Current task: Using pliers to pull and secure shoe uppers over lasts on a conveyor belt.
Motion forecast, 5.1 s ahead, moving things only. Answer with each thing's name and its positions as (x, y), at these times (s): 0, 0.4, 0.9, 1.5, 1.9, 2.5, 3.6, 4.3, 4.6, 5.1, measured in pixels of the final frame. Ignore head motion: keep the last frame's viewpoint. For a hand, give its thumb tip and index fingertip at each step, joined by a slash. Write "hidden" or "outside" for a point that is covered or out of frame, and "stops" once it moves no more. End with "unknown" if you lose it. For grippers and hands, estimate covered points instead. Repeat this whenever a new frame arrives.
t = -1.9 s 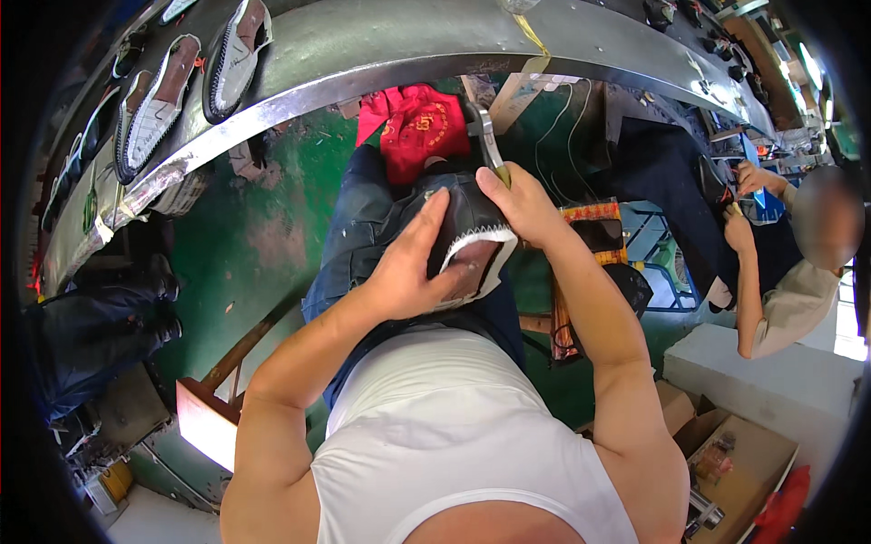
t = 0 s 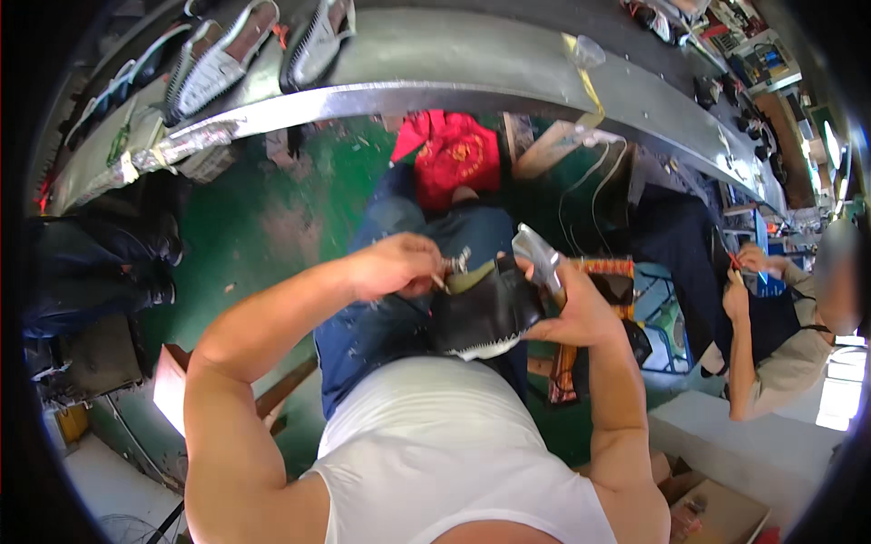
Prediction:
black leather shoe with orange laces on a last: (486, 310) (485, 284) (460, 268) (472, 281) (472, 274) (483, 271) (473, 266) (461, 274) (469, 275) (464, 270)
metal lasting pliers with yellowish handles: (546, 269) (549, 229) (517, 237) (495, 312) (483, 308) (506, 291) (533, 296) (501, 301) (497, 289) (497, 288)
left hand: (443, 264)/(443, 269) (404, 265)/(396, 225) (442, 253)/(438, 255) (445, 322)/(441, 264) (428, 255)/(434, 254) (459, 282)/(464, 251) (431, 290)/(444, 222) (436, 276)/(436, 264) (439, 272)/(437, 269) (450, 276)/(441, 240)
right hand: (519, 334)/(523, 266) (516, 297)/(525, 239) (481, 263)/(487, 248) (505, 327)/(506, 308) (489, 330)/(496, 319) (515, 313)/(521, 304) (524, 309)/(513, 313) (505, 329)/(506, 319) (508, 325)/(508, 319) (504, 310)/(501, 293)

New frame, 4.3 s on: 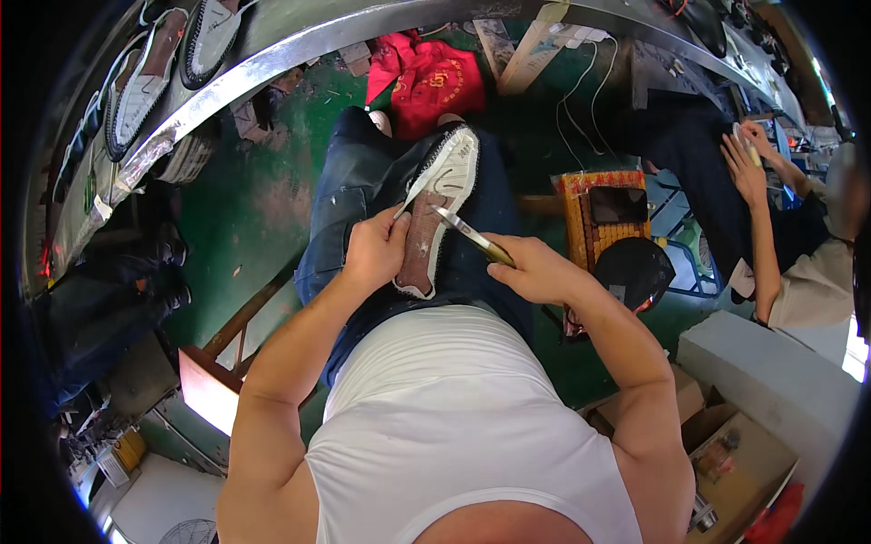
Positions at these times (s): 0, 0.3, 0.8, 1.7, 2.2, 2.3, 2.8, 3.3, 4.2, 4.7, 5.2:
black leather shoe with orange laces on a last: (435, 211) (444, 210) (442, 205) (440, 207) (439, 214) (439, 212) (419, 179) (369, 53) (370, 49) (377, 57) (364, 34)
metal lasting pliers with yellowish handles: (474, 237) (468, 225) (471, 229) (470, 180) (470, 210) (463, 209) (508, 218) (466, 258) (475, 253) stops
left hand: (407, 218)/(407, 204) (407, 214)/(410, 210) (425, 214)/(412, 177) (432, 213)/(438, 177) (424, 256)/(404, 207) (424, 261)/(404, 208) (386, 217)/(392, 181) (309, 46)/(400, 36) (304, 48)/(394, 32) (320, 75)/(403, 66) (301, 28)/(385, 10)
right hand: (490, 266)/(492, 254) (491, 261)/(495, 253) (489, 243)/(485, 225) (479, 186)/(479, 203) (474, 229)/(490, 232) (468, 235)/(484, 239) (501, 228)/(494, 242) (478, 276)/(490, 250) (388, 163)/(411, 56) (414, 189)/(428, 113) (384, 126)/(407, 28)

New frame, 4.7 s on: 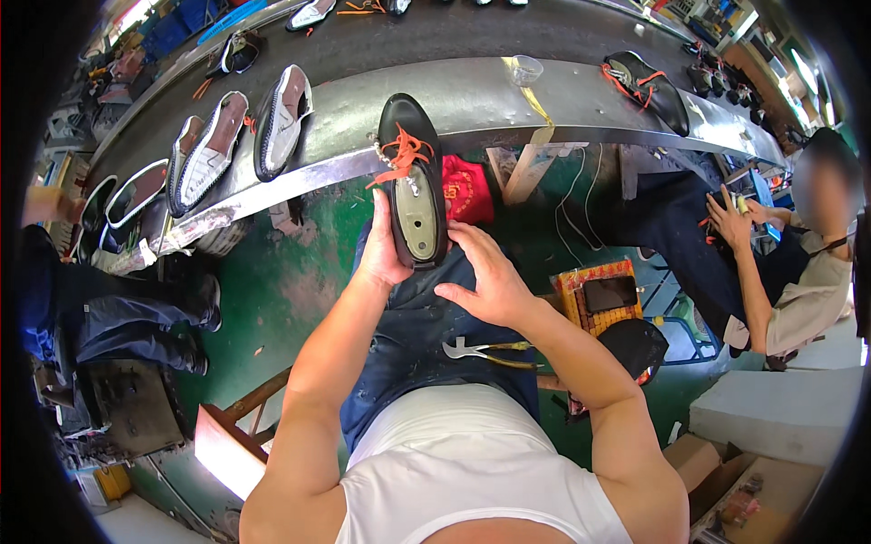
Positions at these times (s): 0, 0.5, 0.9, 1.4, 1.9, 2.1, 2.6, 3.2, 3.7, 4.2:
black leather shoe with orange laces on a last: (412, 181) (407, 166) (407, 166) (433, 163) (478, 36) (486, 39) (486, 44) (495, 47) (490, 43) (497, 41)
black leather shoe with orange laces on a last: (282, 122) (282, 122) (282, 122) (282, 122) (284, 114) (287, 121) (398, 87) stops
black lasted shoe with white and brown underside: (240, 52) (240, 52) (240, 52) (240, 52) (240, 52) (240, 52) (240, 52) (260, 43) (265, 47) (266, 129)
left hand: (368, 192)/(431, 189) (359, 153)/(422, 147) (363, 151)/(417, 146) (395, 151)/(442, 154) (274, 152)/(242, 134) (286, 163)/(270, 153) (346, 107)/(358, 107) (260, 47)/(238, 58) (231, 67)/(246, 66) (256, 164)/(230, 166)
right hand: (441, 291)/(452, 231) (422, 242)/(441, 169) (418, 237)/(432, 168) (423, 223)/(459, 147) (487, 31)/(483, 33) (467, 42)/(487, 44) (471, 45)/(491, 46) (467, 53)/(500, 47) stops

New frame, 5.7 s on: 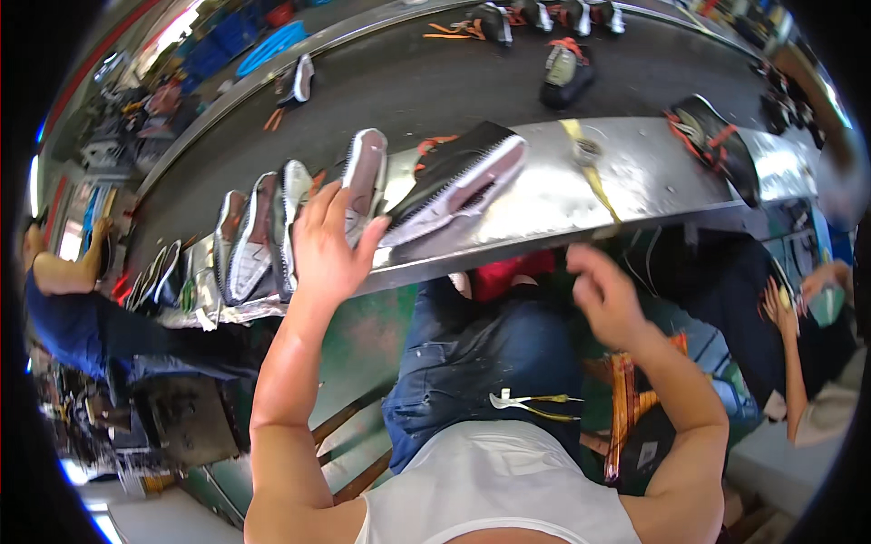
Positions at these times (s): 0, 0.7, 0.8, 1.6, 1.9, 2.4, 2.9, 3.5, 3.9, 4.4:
black leather shoe with orange laces on a last: (452, 184) (505, 379) (484, 378) (505, 381) (496, 384) (492, 377) (497, 375) stops
black lasted shoe with white and brown underside: (357, 188) (350, 258) stops
left hand: (377, 221)/(347, 187) (433, 347)/(442, 320) (406, 306)/(437, 308) (517, 323)/(515, 316) (500, 385)/(510, 381) (493, 362)/(498, 368) (484, 372)/(498, 364) (472, 382)/(485, 368) (454, 397)/(456, 399) (492, 370)/(500, 364)
right hand: (575, 286)/(574, 259) (557, 415)/(541, 364) (512, 455)/(520, 387) (525, 406)/(519, 425) (540, 323)/(528, 334) (519, 397)/(521, 387) (509, 353)/(498, 356) (529, 364)/(518, 360) (534, 353)/(531, 349) (492, 371)/(500, 379)

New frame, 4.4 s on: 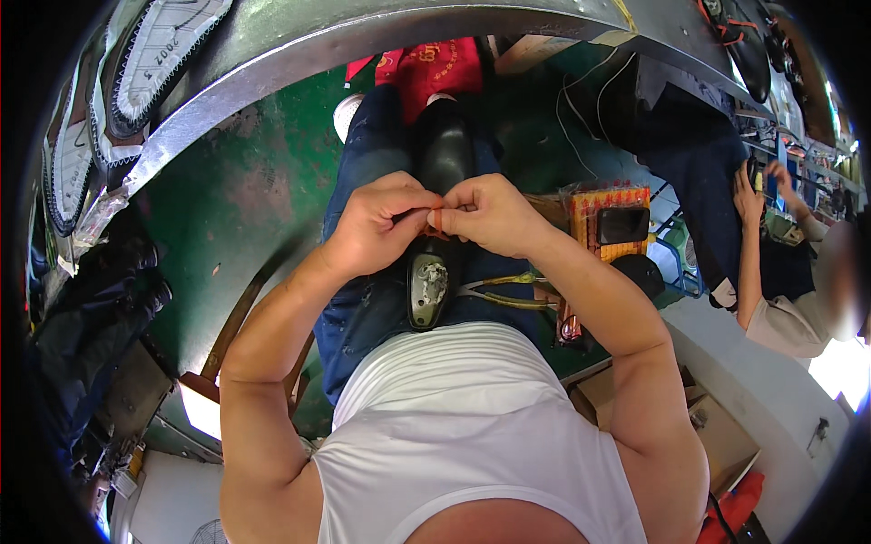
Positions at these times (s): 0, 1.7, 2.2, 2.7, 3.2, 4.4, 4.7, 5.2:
metal lasting pliers with yellowish handles: (495, 290) (522, 246) (486, 282) (452, 218) (451, 236) (514, 189) (492, 261) (459, 264)
black leather shoe with orange laces on a last: (438, 218) (446, 234) (441, 277) (413, 248) (408, 250) (443, 225) (452, 223) (444, 219)
left hand: (425, 213)/(438, 203) (471, 189)/(454, 106) (432, 244)/(423, 170) (396, 190)/(398, 152) (390, 194)/(388, 154) (422, 262)/(424, 199) (435, 274)/(415, 205) (436, 279)/(412, 204)
right hand: (428, 215)/(438, 225) (519, 293)/(511, 272) (504, 318)/(483, 318) (447, 242)/(451, 221) (467, 269)/(479, 259) (499, 225)/(499, 218) (512, 278)/(506, 246) (481, 293)/(475, 278)

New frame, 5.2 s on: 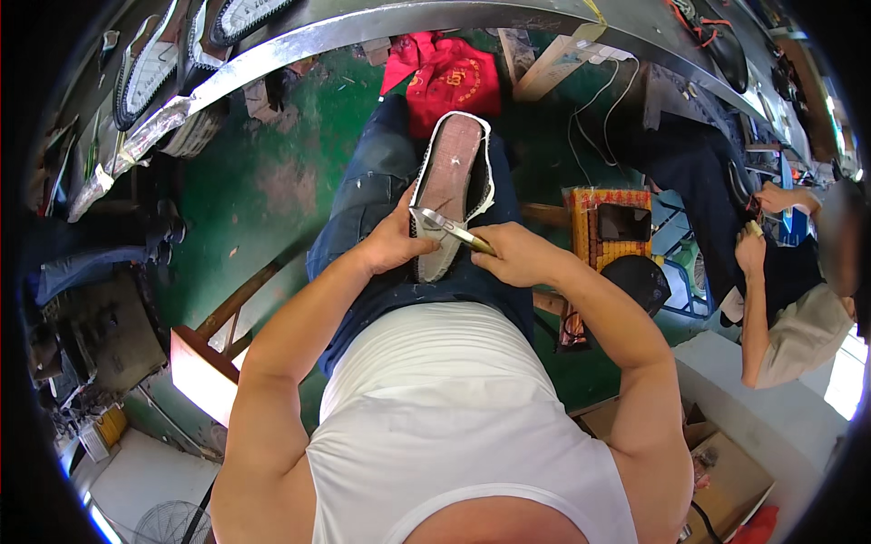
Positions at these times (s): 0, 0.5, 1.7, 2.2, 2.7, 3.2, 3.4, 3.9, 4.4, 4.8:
metal lasting pliers with yellowish handles: (460, 234) (472, 213) (503, 142) (475, 200) (520, 178) (512, 192) (496, 213) (487, 198) (469, 209) (509, 206)
black leather shoe with orange laces on a last: (450, 194) (458, 196) (460, 187) (459, 189) (449, 157) (436, 196) (449, 196) (457, 196) (448, 198) (450, 198)
left hand: (437, 248)/(424, 182) (412, 177)/(435, 181) (452, 196)/(459, 155) (437, 218)/(403, 175) (386, 165)/(377, 82) (431, 195)/(426, 154) (429, 180)/(420, 182) (437, 177)/(429, 175) (440, 163)/(436, 155) (456, 168)/(443, 161)
right hand: (478, 261)/(474, 248) (497, 245)/(506, 231) (501, 176)/(505, 174) (483, 215)/(494, 216) (516, 190)/(500, 199) (501, 224)/(509, 220) (499, 244)/(505, 246) (501, 226)/(514, 228) (459, 233)/(465, 244) (513, 221)/(506, 234)

